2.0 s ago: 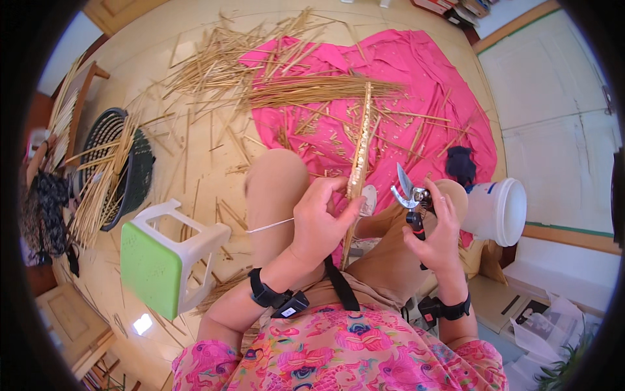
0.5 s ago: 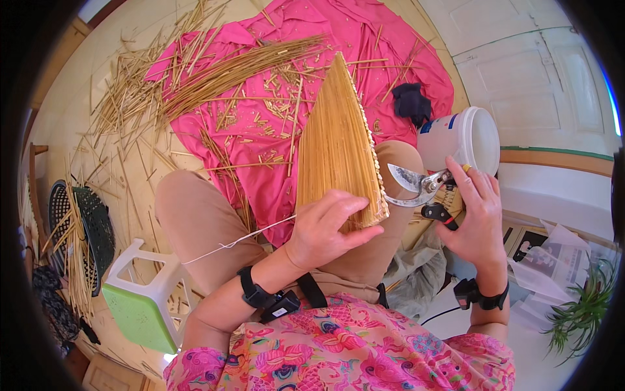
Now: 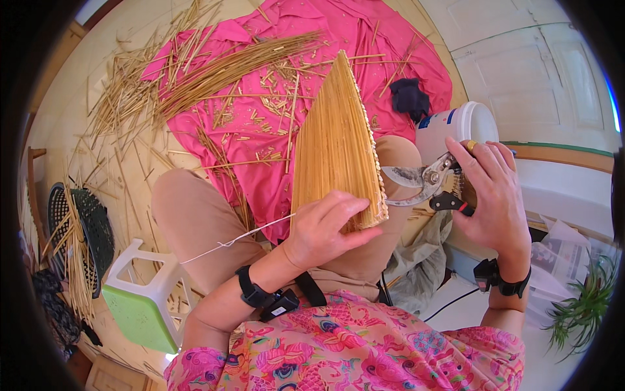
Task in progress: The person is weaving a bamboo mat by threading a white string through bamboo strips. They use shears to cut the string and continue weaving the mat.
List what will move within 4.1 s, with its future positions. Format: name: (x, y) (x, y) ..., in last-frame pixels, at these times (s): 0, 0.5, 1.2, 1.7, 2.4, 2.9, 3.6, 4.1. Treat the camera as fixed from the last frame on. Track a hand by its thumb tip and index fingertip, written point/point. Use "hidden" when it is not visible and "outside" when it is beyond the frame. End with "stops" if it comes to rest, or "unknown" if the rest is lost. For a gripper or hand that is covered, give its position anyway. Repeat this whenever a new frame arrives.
bamboo mat: (338, 154) (333, 153) (321, 147) (320, 150) (308, 150) stops
pruning shears: (436, 182) (424, 182) (396, 184) (402, 186) (376, 183) (367, 180) (379, 168) (379, 140)
white string with needle: (232, 241) (232, 241) (223, 239) (197, 249) (199, 246) (200, 245) (209, 229) hidden
left hand: (374, 228)/(365, 201) (368, 229)/(361, 195) (346, 222)/(348, 192) (326, 205)/(336, 190) (314, 187)/(297, 149) (323, 195)/(321, 187) (317, 197)/(298, 161) (275, 180)/(266, 156)
right hand: (466, 202)/(454, 139) (452, 207)/(441, 145) (418, 209)/(416, 149) (426, 212)/(422, 150) (412, 202)/(402, 147) (403, 200)/(396, 158) (365, 204)/(381, 151) (361, 174)/(396, 131)

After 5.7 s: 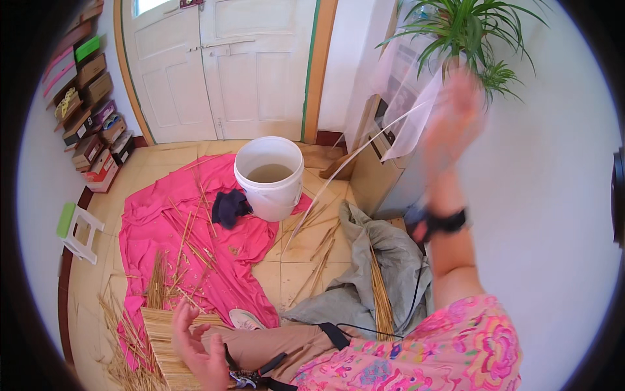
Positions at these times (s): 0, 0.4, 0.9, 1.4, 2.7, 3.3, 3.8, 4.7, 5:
bamboo mat: (176, 350) (176, 350) (176, 350) (176, 350) (182, 362) (170, 369) outside (164, 357) (155, 346)
pruning shears: (247, 377) (247, 377) (247, 377) (247, 377) (245, 379) (236, 374) (266, 326) (270, 356) (270, 356)
left hand: (212, 334)/(181, 306) (205, 311)/(185, 286) (208, 311)/(192, 290) (213, 316)/(196, 295) (164, 356)/(171, 365) (155, 385)/(159, 383) outside outside outside
right hand: (451, 84)/(442, 81) (493, 67)/(492, 67) (473, 45)/(476, 45) (467, 44)/(470, 43) (258, 369)/(242, 353) (235, 335)/(233, 329) (281, 271)/(278, 274) (257, 327)/(260, 325) (209, 290)/(203, 298)

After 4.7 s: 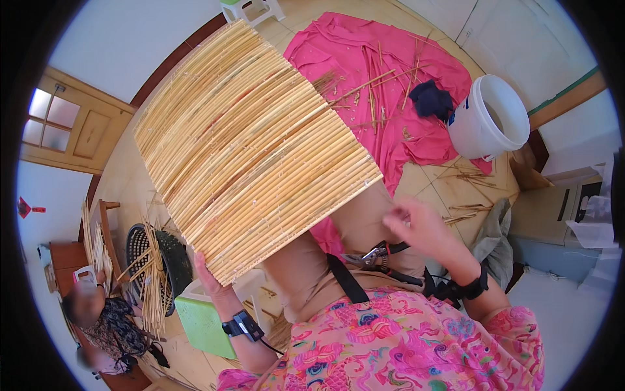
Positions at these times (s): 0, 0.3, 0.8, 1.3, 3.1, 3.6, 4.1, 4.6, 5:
bamboo mat: (254, 156) (273, 145) (274, 132) (289, 149) (268, 144) (278, 142) (251, 148) (211, 140) (250, 179)
left hand: (195, 253)/(202, 232) (205, 251)/(214, 226) (221, 258)/(223, 237) (210, 255)/(221, 237) (203, 248)/(214, 232) (210, 231)/(220, 216) (217, 212)/(207, 199) (276, 180)/(240, 141) (299, 210)/(299, 192)
right hand: (391, 219)/(392, 217) (399, 148)/(376, 146) (386, 171)/(375, 161) (403, 158)/(365, 160) (380, 198)/(364, 150) (370, 209)/(359, 148) (330, 216)/(322, 152) (312, 193)/(297, 156) (318, 217)/(313, 195)

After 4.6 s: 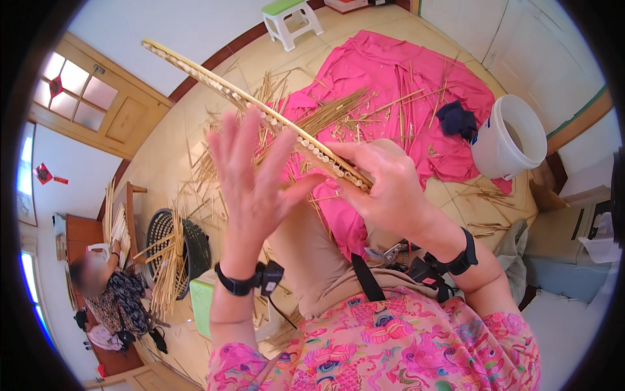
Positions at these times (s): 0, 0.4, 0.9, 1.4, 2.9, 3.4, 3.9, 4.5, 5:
bamboo mat: (269, 119) (292, 161) (305, 165) (310, 181) (281, 127) (330, 121) (362, 141) (375, 171) (372, 165)
pruning shears: (394, 254) hidden hidden hidden (452, 190) (447, 192) (440, 196) (440, 196) hidden
left hand: (312, 165)/(290, 125) (327, 202)/(329, 184) (331, 223)/(333, 209) (329, 228)/(333, 214) (222, 114)/(219, 109) (290, 125)/(287, 120) (309, 135)/(304, 123) (327, 169)/(321, 154) (345, 179)/(340, 167)
right hand: (341, 179)/(332, 145) (343, 207)/(341, 186) (350, 226)/(350, 208) (352, 238)/(353, 209) (450, 199)/(456, 202) (430, 218)/(434, 218) (552, 207)/(554, 205) unknown

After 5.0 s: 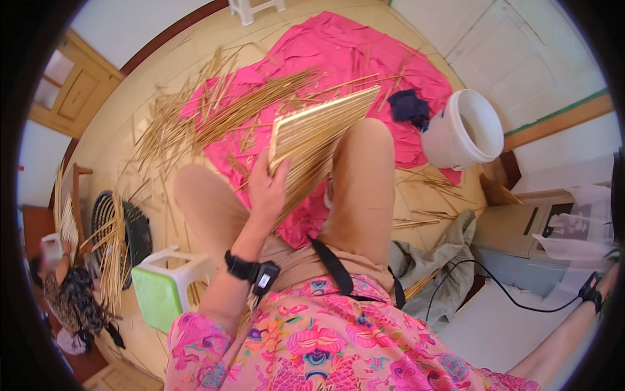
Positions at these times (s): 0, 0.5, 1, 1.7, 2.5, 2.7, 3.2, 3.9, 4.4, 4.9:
bamboo mat: (312, 142) (288, 145) (237, 132) stops
white string with needle: hidden hidden hidden (289, 170) (311, 130) (305, 90) (296, 141) (242, 153) (252, 158) (258, 165)
left hand: (283, 158)/(279, 145) (281, 144)/(272, 131) (275, 181)/(262, 155) (283, 183)/(287, 183) (301, 122)/(304, 85) (279, 133)/(286, 133) (219, 180)/(229, 184) (237, 148)/(236, 137) (248, 167)/(239, 166) (256, 180)/(234, 184)

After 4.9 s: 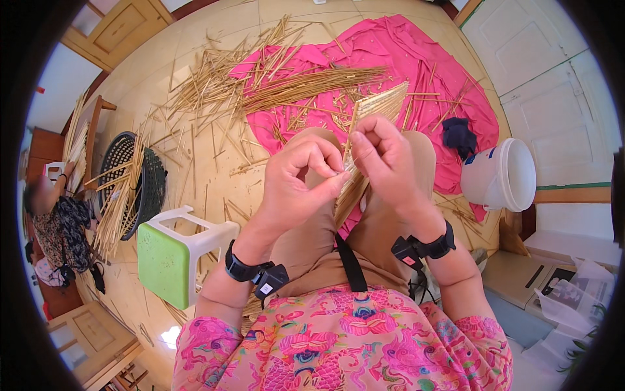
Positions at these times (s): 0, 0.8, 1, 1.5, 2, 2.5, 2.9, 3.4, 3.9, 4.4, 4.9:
bamboo mat: (369, 127) (374, 141) (374, 137) (380, 130) (379, 131) (379, 131) (378, 131) (379, 131) (379, 131) (389, 133) (409, 133)
white string with needle: (349, 164) (389, 172) (376, 162) (361, 155) (361, 146) (355, 151) (354, 152) (353, 151) (353, 151) (386, 162) hidden
left hand: (341, 179)/(320, 177) (348, 158)/(336, 138) (342, 149)/(335, 142) (334, 150)/(330, 145) (332, 149)/(328, 144) (333, 148)/(330, 142) (333, 149)/(330, 144) (335, 150)/(330, 143) (335, 149)/(331, 144) (367, 161)/(358, 149) (411, 184)/(412, 166)
right hand: (353, 135)/(355, 138) (395, 164)/(391, 162) (379, 167)/(374, 159) (370, 160)/(367, 157) (373, 161)/(370, 156) (368, 167)/(362, 157) (368, 167)/(361, 159) (369, 167)/(362, 160) (370, 166)/(362, 160) (402, 168)/(393, 159) (446, 185)/(436, 175)

